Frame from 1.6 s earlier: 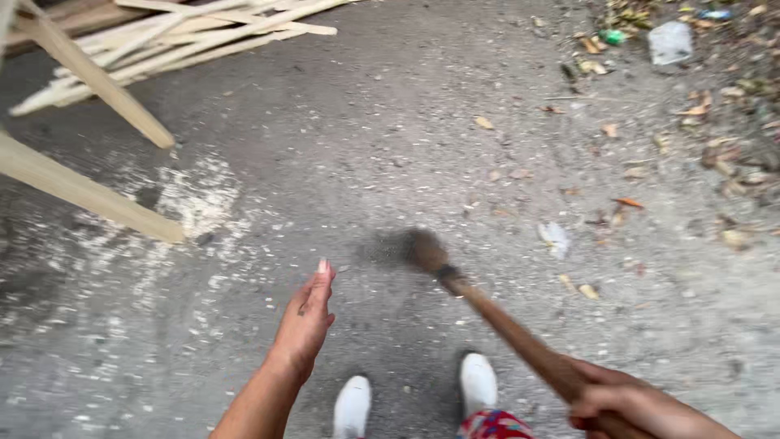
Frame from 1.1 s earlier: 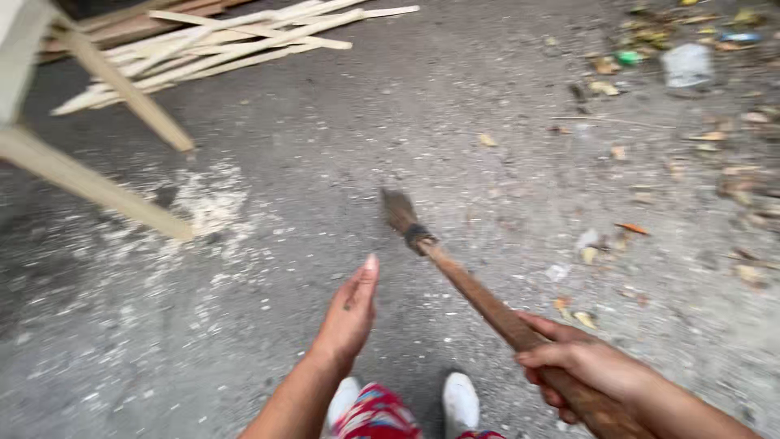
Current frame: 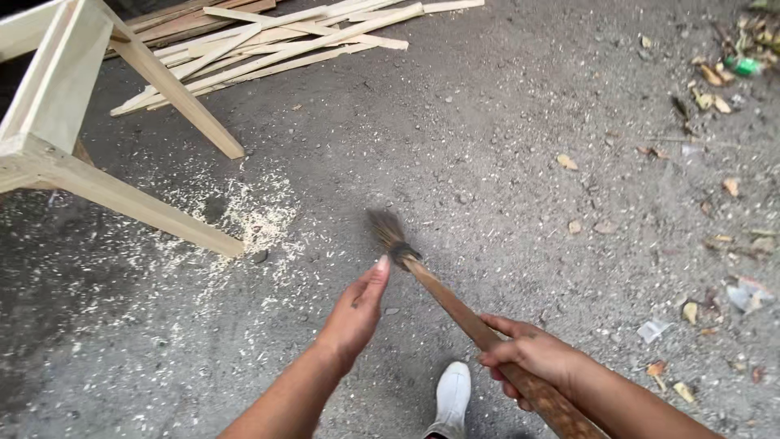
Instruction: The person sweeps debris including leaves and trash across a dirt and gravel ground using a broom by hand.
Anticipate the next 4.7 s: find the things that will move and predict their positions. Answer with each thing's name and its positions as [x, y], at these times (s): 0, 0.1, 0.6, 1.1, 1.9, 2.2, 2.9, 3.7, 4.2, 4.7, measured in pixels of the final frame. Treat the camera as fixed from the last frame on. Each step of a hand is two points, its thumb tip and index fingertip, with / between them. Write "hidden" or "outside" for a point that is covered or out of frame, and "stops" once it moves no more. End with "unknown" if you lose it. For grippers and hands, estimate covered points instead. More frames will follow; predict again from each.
wooden-handled broom: [453, 305] [497, 295] [593, 252] [734, 247] [660, 176] [770, 160] [627, 126] [569, 69] outside [624, 84]
left hand: [382, 266]/[378, 272] [367, 258]/[371, 265] [443, 206]/[437, 216] [550, 163]/[523, 184] [574, 105]/[538, 137] [578, 66]/[559, 94] [479, 35]/[471, 64] [511, 38]/[492, 72] outside outside/[572, 24]
right hand: [481, 352]/[477, 317] [529, 342]/[526, 315] [653, 321]/[648, 294] outside [711, 207]/[688, 203] outside [670, 135]/[664, 144] [608, 76]/[597, 88] outside [693, 103]/[667, 110]

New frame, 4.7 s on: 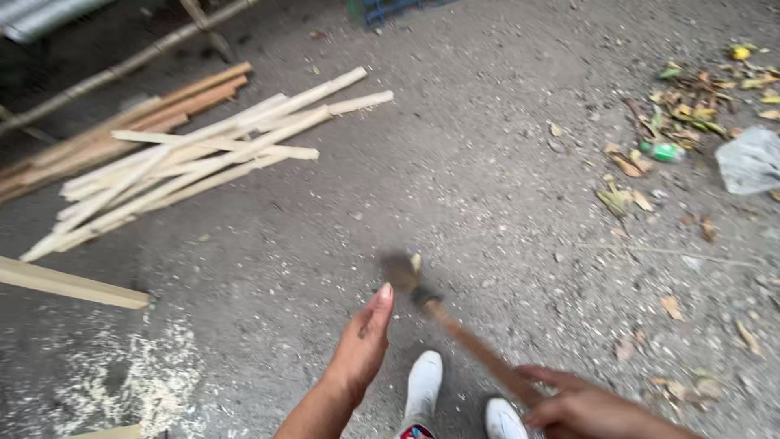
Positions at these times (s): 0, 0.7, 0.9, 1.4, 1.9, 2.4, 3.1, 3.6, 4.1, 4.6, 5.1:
wooden-handled broom: [469, 345] [382, 267] [410, 268] [476, 192] [519, 202] [559, 140] [623, 79] [563, 70] [552, 26] [723, 46] outside
small green plastic bottle: [663, 151] [663, 151] [663, 151] [663, 151] [663, 151] [663, 151] [663, 151] [663, 151] [663, 151] [679, 18] [721, 171]
crumpled clear plastic bag: [750, 161] [750, 161] [750, 161] [750, 161] [750, 161] [750, 161] [750, 161] [750, 161] [750, 161] outside outside
left hand: [385, 293]/[385, 295] [297, 233]/[314, 239] [277, 228]/[291, 240] [290, 195]/[308, 204] [367, 150]/[368, 173] [459, 81]/[457, 107] [463, 21]/[466, 43] outside/[457, 14] outside outside outside
right hand: [536, 416]/[526, 379] [415, 318]/[423, 298] [451, 315]/[456, 301] [522, 214]/[535, 198] [560, 238]/[566, 240] [581, 184]/[594, 181] [629, 109]/[639, 120] [566, 89]/[580, 105] [559, 45]/[570, 62] [716, 63]/[730, 83] outside

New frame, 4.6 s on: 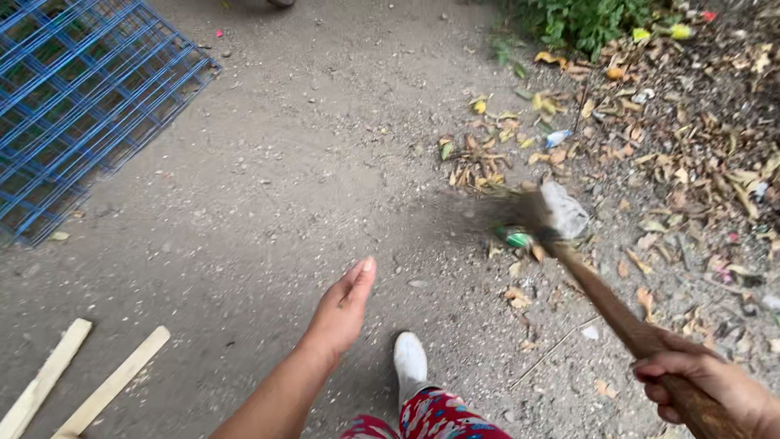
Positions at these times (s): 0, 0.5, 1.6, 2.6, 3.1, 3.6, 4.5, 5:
wooden-handled broom: [600, 293] [381, 239] [520, 179] [517, 90] [438, 73] [428, 27] outside outside
small green plastic bottle: [516, 238] [549, 244] stops
crumpled clear plastic bag: [564, 210] [618, 212] stops
blue and white wrapper: [557, 139] [557, 139] [557, 139] [548, 2] [596, 125] stops
small yellow fruit: [479, 106] [479, 106] [479, 106] [479, 106] [479, 106] [479, 106] outside [638, 93]
left hand: [370, 265]/[367, 260] [357, 193]/[359, 198] [358, 82]/[360, 102] [400, 0]/[401, 25] outside outside outside outside
right hand: [647, 369]/[638, 343] [413, 307]/[412, 272] [521, 216]/[533, 212] [505, 132]/[529, 131] [426, 96]/[443, 109] [429, 62]/[434, 60] [497, 6]/[510, 30] outside

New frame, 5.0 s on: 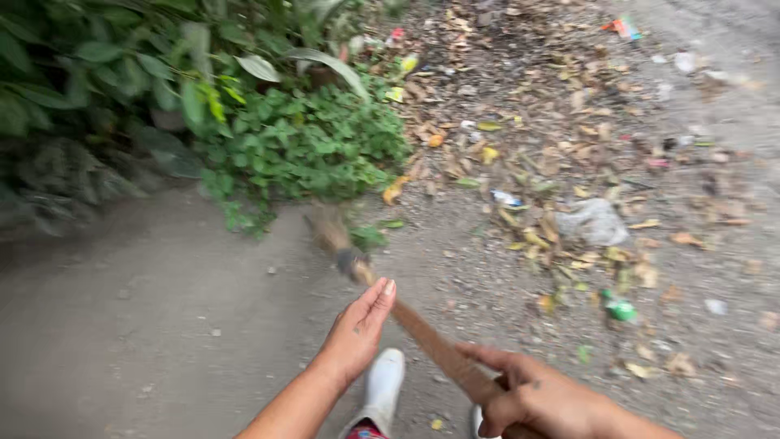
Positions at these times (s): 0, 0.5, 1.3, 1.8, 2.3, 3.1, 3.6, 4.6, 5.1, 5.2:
wooden-handled broom: [420, 332] [470, 277] outside outside [295, 208] [297, 336] outside outside [669, 326] [709, 415]
small green plastic bottle: [619, 309] [619, 309] [619, 309] [619, 309] [619, 309] [619, 309] [619, 309] [619, 309] outside [761, 151]
crumpled clear plastic bag: [591, 223] [591, 223] [591, 223] [591, 223] [591, 223] [591, 223] [591, 223] [591, 223] [710, 152] [595, 205]
left hand: [390, 289]/[386, 282] [327, 265]/[336, 264] [396, 356]/[408, 334] [407, 314]/[429, 314] [326, 169]/[350, 184] [359, 249]/[385, 267] [404, 247]/[417, 254] [600, 226]/[586, 233] [738, 198]/[711, 217] [735, 205]/[709, 220]
right hand: [489, 421]/[457, 353] [471, 343]/[491, 289] outside outside [212, 264]/[287, 247] [189, 369]/[247, 375] outside outside [607, 327]/[625, 356] [656, 407]/[651, 424]

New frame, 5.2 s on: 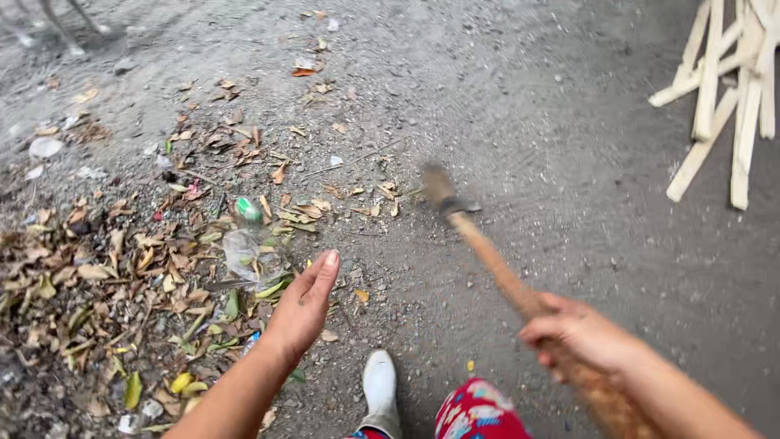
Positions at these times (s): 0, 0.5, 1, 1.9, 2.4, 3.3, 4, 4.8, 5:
wooden-handled broom: [506, 278] [375, 255] [578, 163] [481, 113] [456, 53] outside outside outside outside
small green plastic bottle: [249, 210] [299, 163] [255, 209] [255, 209] [255, 209] [255, 209] [255, 209] hidden hidden
left hand: [332, 262]/[329, 255] [347, 217]/[338, 219] [420, 171]/[396, 185] [358, 75]/[350, 99] [352, 9]/[345, 37] outside outside outside outside
right hand: [524, 327]/[523, 315] [430, 311]/[398, 276] [590, 185]/[583, 179] [503, 134]/[500, 138] [481, 64]/[480, 74] outside outside outside outside

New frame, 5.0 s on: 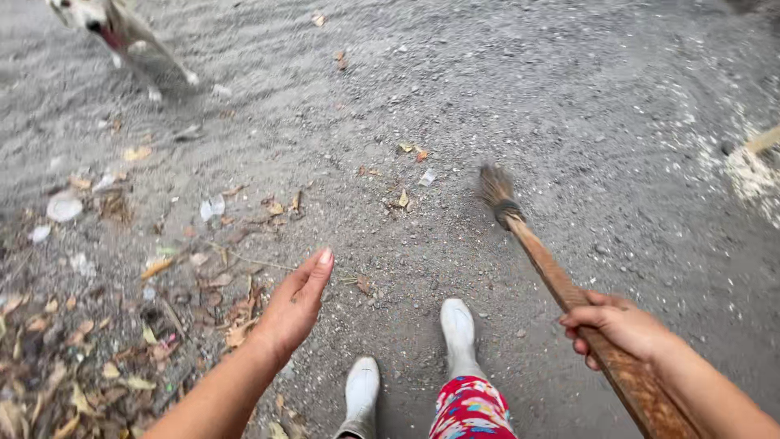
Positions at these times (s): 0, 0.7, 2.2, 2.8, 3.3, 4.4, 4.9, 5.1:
wooden-handled broom: [556, 278] [592, 182] [396, 96] [362, 93] [512, 3] outside outside outside
left hand: [327, 259]/[324, 251] [466, 159]/[443, 167] [319, 39]/[315, 62] [322, 20]/[314, 47] outside/[372, 4] outside outside outside
right hand: [564, 318]/[565, 313] [620, 213]/[608, 203] [434, 116]/[431, 113] [416, 105]/[396, 109] [523, 12]/[523, 15] outside outside outside

